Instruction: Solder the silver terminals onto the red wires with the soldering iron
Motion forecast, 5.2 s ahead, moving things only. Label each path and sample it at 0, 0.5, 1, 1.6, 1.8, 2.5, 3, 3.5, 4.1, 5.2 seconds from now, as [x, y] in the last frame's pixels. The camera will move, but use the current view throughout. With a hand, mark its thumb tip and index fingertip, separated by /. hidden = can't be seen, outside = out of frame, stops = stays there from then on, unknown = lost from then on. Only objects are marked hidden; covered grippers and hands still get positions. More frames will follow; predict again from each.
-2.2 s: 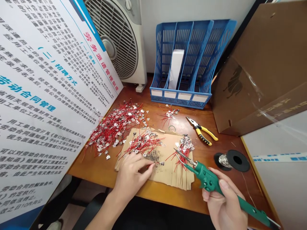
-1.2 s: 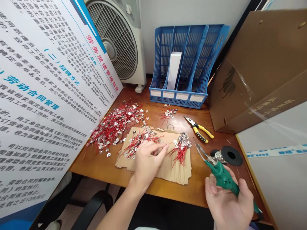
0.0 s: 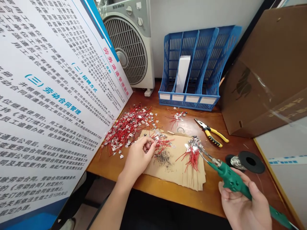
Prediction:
green soldering iron: [237, 182] [236, 182] [237, 183] [241, 183] [241, 183] [242, 184] [236, 185] [225, 186] [227, 188] [241, 183]
red wire with silver terminal: [153, 142] [149, 138] [168, 167] [185, 154] [183, 150] [172, 167] [170, 164] [166, 166] [167, 166] [189, 146]
left hand: [154, 143]/[154, 146] [150, 139]/[146, 140] [155, 171]/[157, 173] [179, 156]/[184, 157] [179, 156]/[184, 154] [167, 168]/[167, 167] [163, 165]/[163, 169] [161, 165]/[163, 167] [161, 166]/[163, 172] [186, 150]/[187, 150]
right hand: [248, 176]/[234, 171] [246, 176]/[232, 171] [246, 177]/[233, 171] [253, 177]/[236, 171] [251, 175]/[235, 170] [251, 175]/[235, 170] [245, 179]/[232, 171] [227, 179]/[217, 171] [228, 181]/[218, 172] [254, 179]/[236, 169]

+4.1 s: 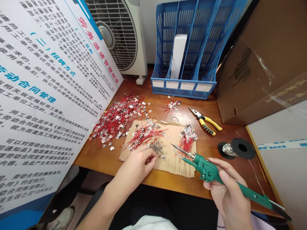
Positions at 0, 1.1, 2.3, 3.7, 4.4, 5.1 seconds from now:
green soldering iron: [217, 175] [230, 170] stops
red wire with silver terminal: [159, 157] [182, 136] hidden hidden hidden hidden
left hand: [153, 157]/[155, 163] [179, 140]/[180, 140] [187, 149]/[187, 143] [157, 135]/[160, 137] [158, 129]/[157, 133] [157, 135]/[160, 136]
right hand: [218, 169]/[209, 160] [244, 165]/[226, 156] [241, 162]/[226, 155] stops

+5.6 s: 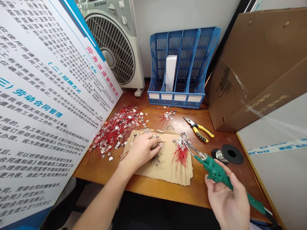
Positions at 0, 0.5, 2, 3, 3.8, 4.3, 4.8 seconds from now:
green soldering iron: [222, 175] [222, 176] [221, 175] [209, 183] [201, 185] stops
red wire with silver terminal: hidden hidden [162, 153] [158, 161] stops
left hand: [159, 146]/[161, 143] [162, 145]/[161, 145] [157, 151]/[156, 154] [151, 162]/[155, 165] [153, 162]/[155, 164] [152, 162]/[155, 164] [154, 164]/[155, 168]
right hand: [229, 169]/[218, 163] [228, 169]/[218, 162] [226, 169]/[216, 162] [208, 177]/[200, 166] [195, 178]/[190, 172] stops

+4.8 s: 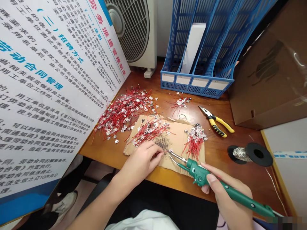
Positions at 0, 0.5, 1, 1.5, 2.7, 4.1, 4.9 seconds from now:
green soldering iron: [211, 180] [211, 179] [211, 179] [212, 179] [213, 179] [220, 180] [216, 173]
left hand: [161, 152]/[162, 155] [160, 152]/[161, 157] [160, 153]/[161, 157] [162, 156]/[162, 161] [161, 152]/[162, 157] [159, 152]/[158, 158] [159, 146]/[158, 151]
right hand: [206, 171]/[200, 165] [208, 171]/[199, 164] [208, 172]/[199, 164] [207, 171]/[198, 164] [210, 173]/[199, 162] [218, 172]/[208, 162] [212, 166]/[205, 158]

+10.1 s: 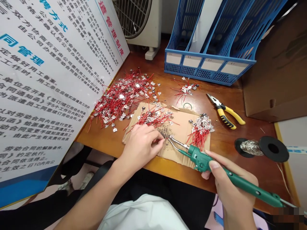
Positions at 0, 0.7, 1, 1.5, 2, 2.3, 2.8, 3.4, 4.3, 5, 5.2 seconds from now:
green soldering iron: [213, 165] [213, 167] [214, 167] [214, 167] [223, 166] [224, 165] [236, 162] [241, 159] [261, 163] [252, 159] [250, 159]
red wire with silver terminal: [166, 139] [166, 139] [166, 138] [167, 138] [166, 138] [166, 138] [164, 138] [163, 138] [186, 120] hidden hidden
left hand: [160, 139]/[160, 144] [161, 138]/[160, 143] [161, 138]/[160, 143] [160, 138]/[159, 143] [160, 138]/[159, 143] [160, 138]/[159, 144] [158, 137]/[158, 144] [158, 138]/[160, 140] [181, 123]/[179, 127] [158, 123]/[161, 121] [162, 117]/[165, 116]
right hand: [208, 158]/[204, 151] [208, 159]/[204, 152] [208, 160]/[204, 152] [209, 159]/[205, 153] [222, 159]/[215, 151] [224, 158]/[217, 150] [241, 156]/[226, 147] [251, 154]/[234, 145] [288, 164]/[254, 147] [272, 160]/[246, 145] [266, 158]/[243, 144]

